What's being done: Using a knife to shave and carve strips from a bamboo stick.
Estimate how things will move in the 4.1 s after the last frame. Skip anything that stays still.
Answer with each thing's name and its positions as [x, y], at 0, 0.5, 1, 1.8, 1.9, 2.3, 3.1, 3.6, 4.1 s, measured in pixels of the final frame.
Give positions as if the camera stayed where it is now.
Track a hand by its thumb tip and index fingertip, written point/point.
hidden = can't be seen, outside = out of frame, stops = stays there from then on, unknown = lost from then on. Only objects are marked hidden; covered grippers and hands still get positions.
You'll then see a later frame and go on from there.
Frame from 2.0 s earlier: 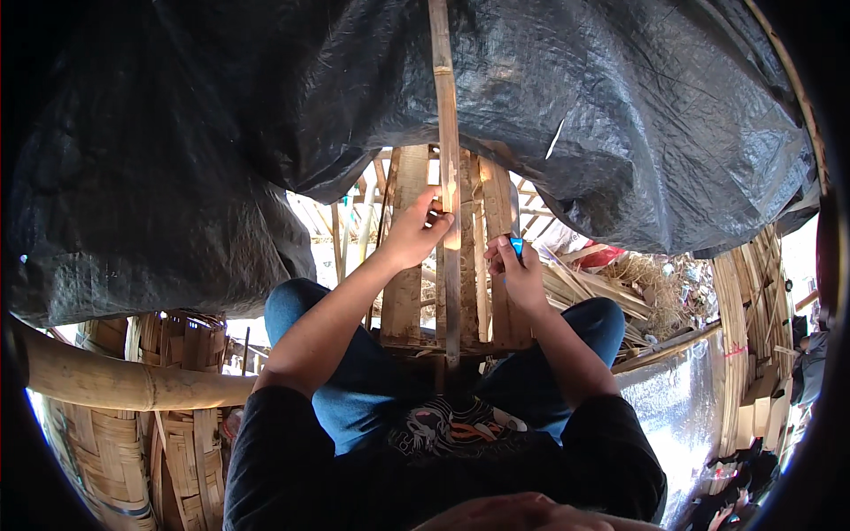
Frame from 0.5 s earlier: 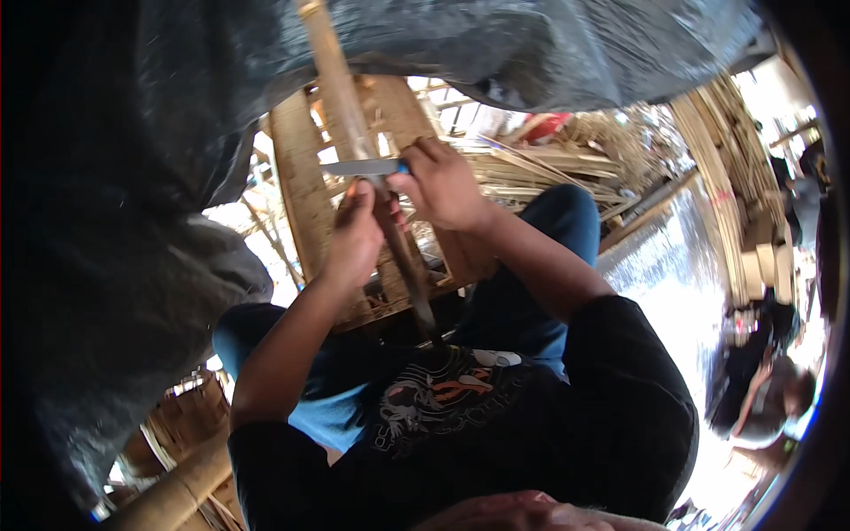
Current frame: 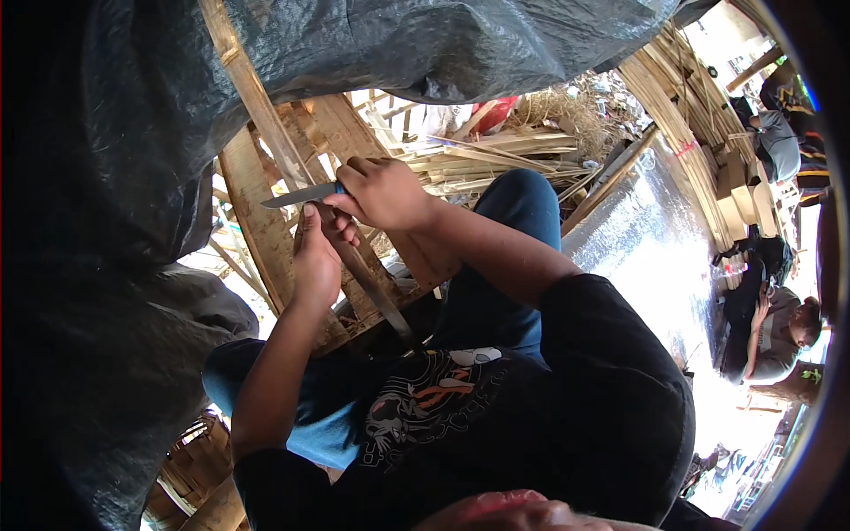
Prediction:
long bamboo strip: [292, 166] [293, 159] [283, 155] [287, 173] [305, 153] [314, 139] [293, 124] [280, 105] [278, 116]
blue-handled knife: [329, 190] [333, 188] [329, 192] [326, 201] [347, 183] [353, 178] [338, 153] [338, 133] [317, 106]
left hand: [306, 206]/[335, 207] [309, 202]/[338, 204] [306, 201]/[333, 204] [307, 208]/[336, 211] [321, 203]/[349, 207] [324, 204]/[354, 208] [351, 205]/[350, 212] [335, 190]/[352, 208] [314, 182]/[344, 210]
right hand: [332, 204]/[352, 184] [334, 203]/[354, 181] [335, 192]/[355, 179] [332, 212]/[353, 195] [343, 205]/[361, 192] [346, 192]/[365, 182] [336, 163]/[352, 162] [337, 144]/[351, 145] [315, 119]/[325, 117]

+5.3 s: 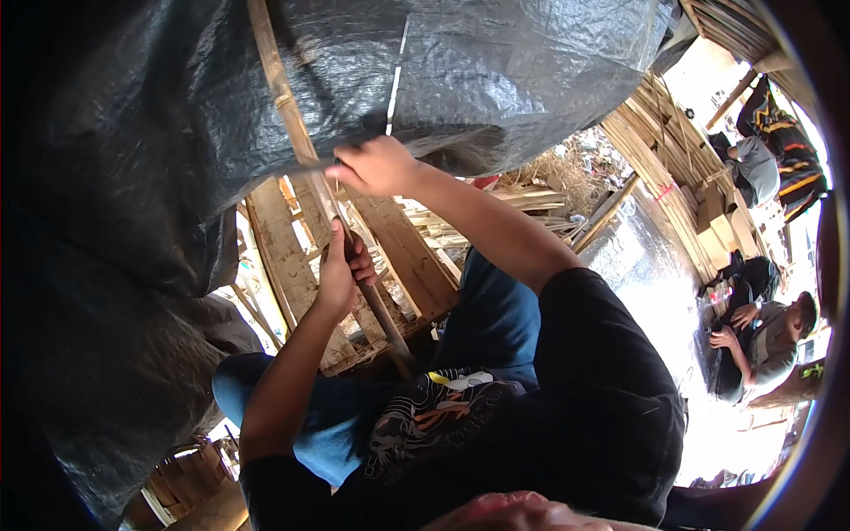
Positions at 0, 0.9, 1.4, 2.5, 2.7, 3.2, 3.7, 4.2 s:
long bamboo strip: [312, 166] [307, 174] [293, 181] [282, 173] [287, 175] [289, 177] [298, 172] [292, 176]
blue-handled knife: [329, 163] [388, 171] [363, 206] [333, 226] [331, 228] [331, 175] [333, 208] [334, 161]
left hand: [331, 221]/[355, 252] [326, 227]/[345, 248] [311, 231]/[335, 237] [303, 234]/[337, 259] [307, 232]/[338, 258] [314, 233]/[344, 258] stops
right hand: [330, 163]/[351, 156] [392, 177]/[400, 187] [369, 213]/[378, 212] [340, 240]/[357, 223] [338, 234]/[359, 219] [332, 193]/[354, 183] [332, 220]/[355, 206] [335, 171]/[361, 168]

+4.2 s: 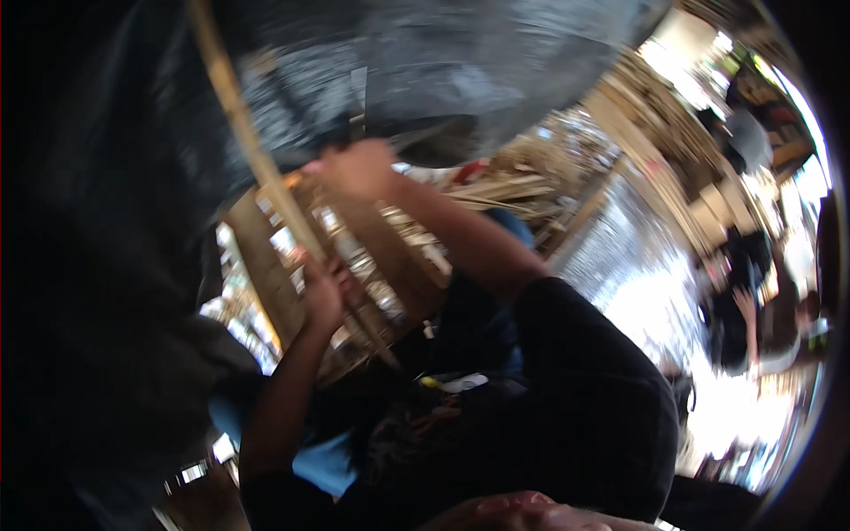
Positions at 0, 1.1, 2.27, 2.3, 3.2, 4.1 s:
long bamboo strip: [272, 186] [299, 188] [298, 184] [298, 185] [296, 180] [282, 163]
blue-handled knife: [313, 167] [302, 146] [339, 210] [339, 211] [335, 205] [312, 186]
right hand: [314, 178]/[341, 172] [305, 165]/[329, 160] [335, 225]/[343, 203] [335, 225]/[343, 203] [327, 210]/[336, 199] [309, 200]/[315, 179]

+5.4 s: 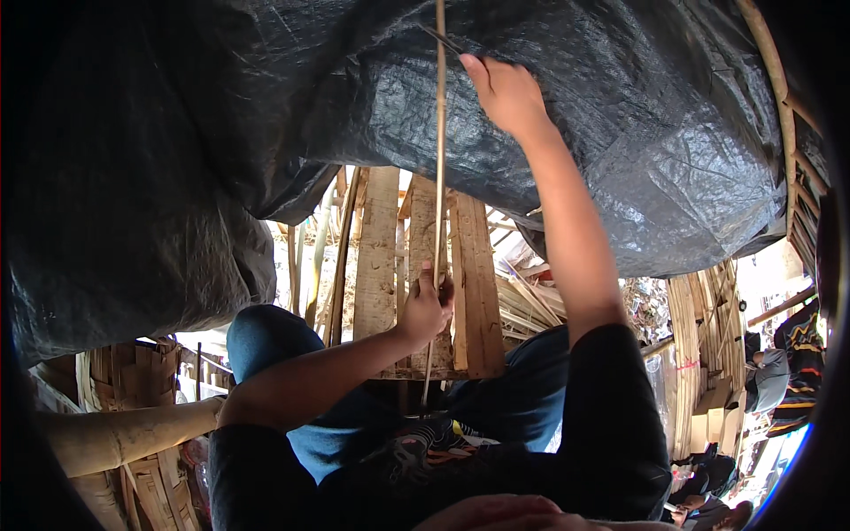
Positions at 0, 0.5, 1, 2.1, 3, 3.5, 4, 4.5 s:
long bamboo strip: [441, 166] [445, 163] [439, 151] [470, 150] [470, 146] [493, 142] [499, 145] [491, 144]
blue-handled knife: [462, 54] [464, 11] [464, 84] outside outside outside outside [577, 93]
left hand: [430, 258]/[450, 294] [423, 257]/[440, 292] [425, 259]/[438, 292] [438, 256]/[450, 292] [440, 259]/[449, 295] [447, 261]/[457, 300] [454, 257]/[463, 301] [451, 266]/[461, 302]
right hand: [464, 60]/[479, 81] [460, 22]/[486, 42] [459, 90]/[482, 101] outside outside outside outside [577, 98]/[581, 115]

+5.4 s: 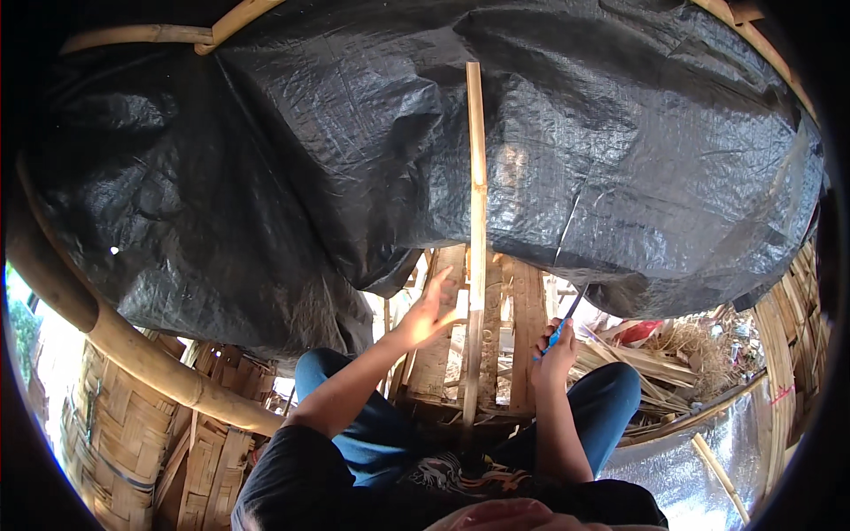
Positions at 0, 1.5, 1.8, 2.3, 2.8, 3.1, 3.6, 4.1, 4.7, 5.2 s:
blue-handled knife: [563, 323] [505, 285] [510, 284] [501, 289] [504, 291] [503, 297] [517, 279] stops
left hand: [462, 316]/[448, 270] [469, 266]/[476, 269] [474, 276]/[477, 277] [478, 280]/[479, 282] [477, 280]/[479, 282] [477, 280]/[477, 283] [478, 278]/[477, 281] [476, 279]/[480, 281] [478, 278]/[479, 286] [486, 293]/[492, 290]
right hand: [569, 320]/[553, 324] [502, 296]/[509, 284] [510, 293]/[510, 296] [509, 289]/[498, 301] [507, 291]/[501, 304] [509, 294]/[502, 303] [519, 285]/[519, 286] stops

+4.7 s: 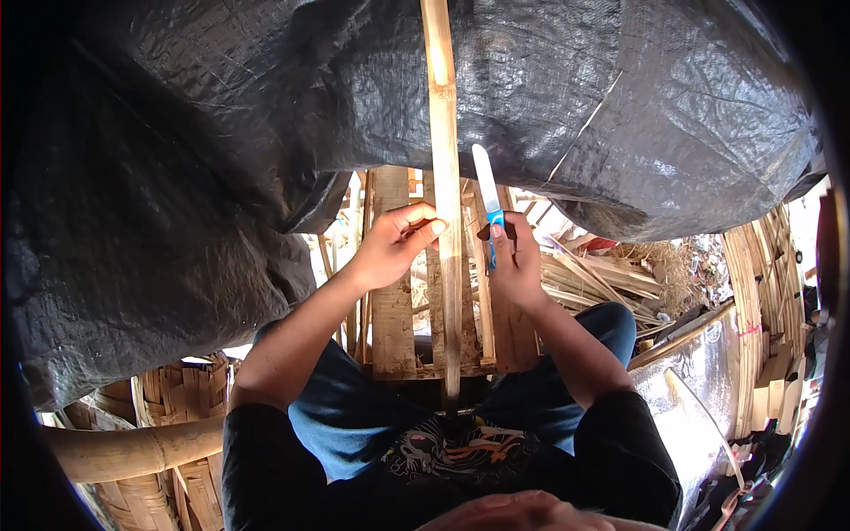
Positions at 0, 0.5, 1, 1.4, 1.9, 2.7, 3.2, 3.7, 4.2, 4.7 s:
long bamboo strip: [446, 179] [442, 163] [444, 160] [442, 162] [445, 182] [449, 191] [449, 191] [436, 184] stops
blue-handled knife: [494, 212] [492, 222] [486, 228] [485, 229] [481, 225] [475, 236] [478, 239] [482, 249] [449, 207] [460, 175]
left hand: [443, 225]/[445, 235] [457, 246]/[462, 236] [454, 245]/[455, 243] [454, 246]/[458, 236] [468, 247]/[471, 235] [461, 240]/[475, 254] [451, 287]/[440, 231] [422, 234]/[411, 168] [406, 221]/[384, 152] [405, 248]/[367, 160]
right hand: [494, 228]/[491, 223] [495, 235]/[494, 229] [485, 243]/[489, 233] [484, 243]/[487, 232] [483, 237]/[486, 225] [469, 252]/[489, 241] [472, 251]/[489, 242] [488, 264]/[483, 258] [451, 234]/[454, 222] [464, 219]/[474, 218]

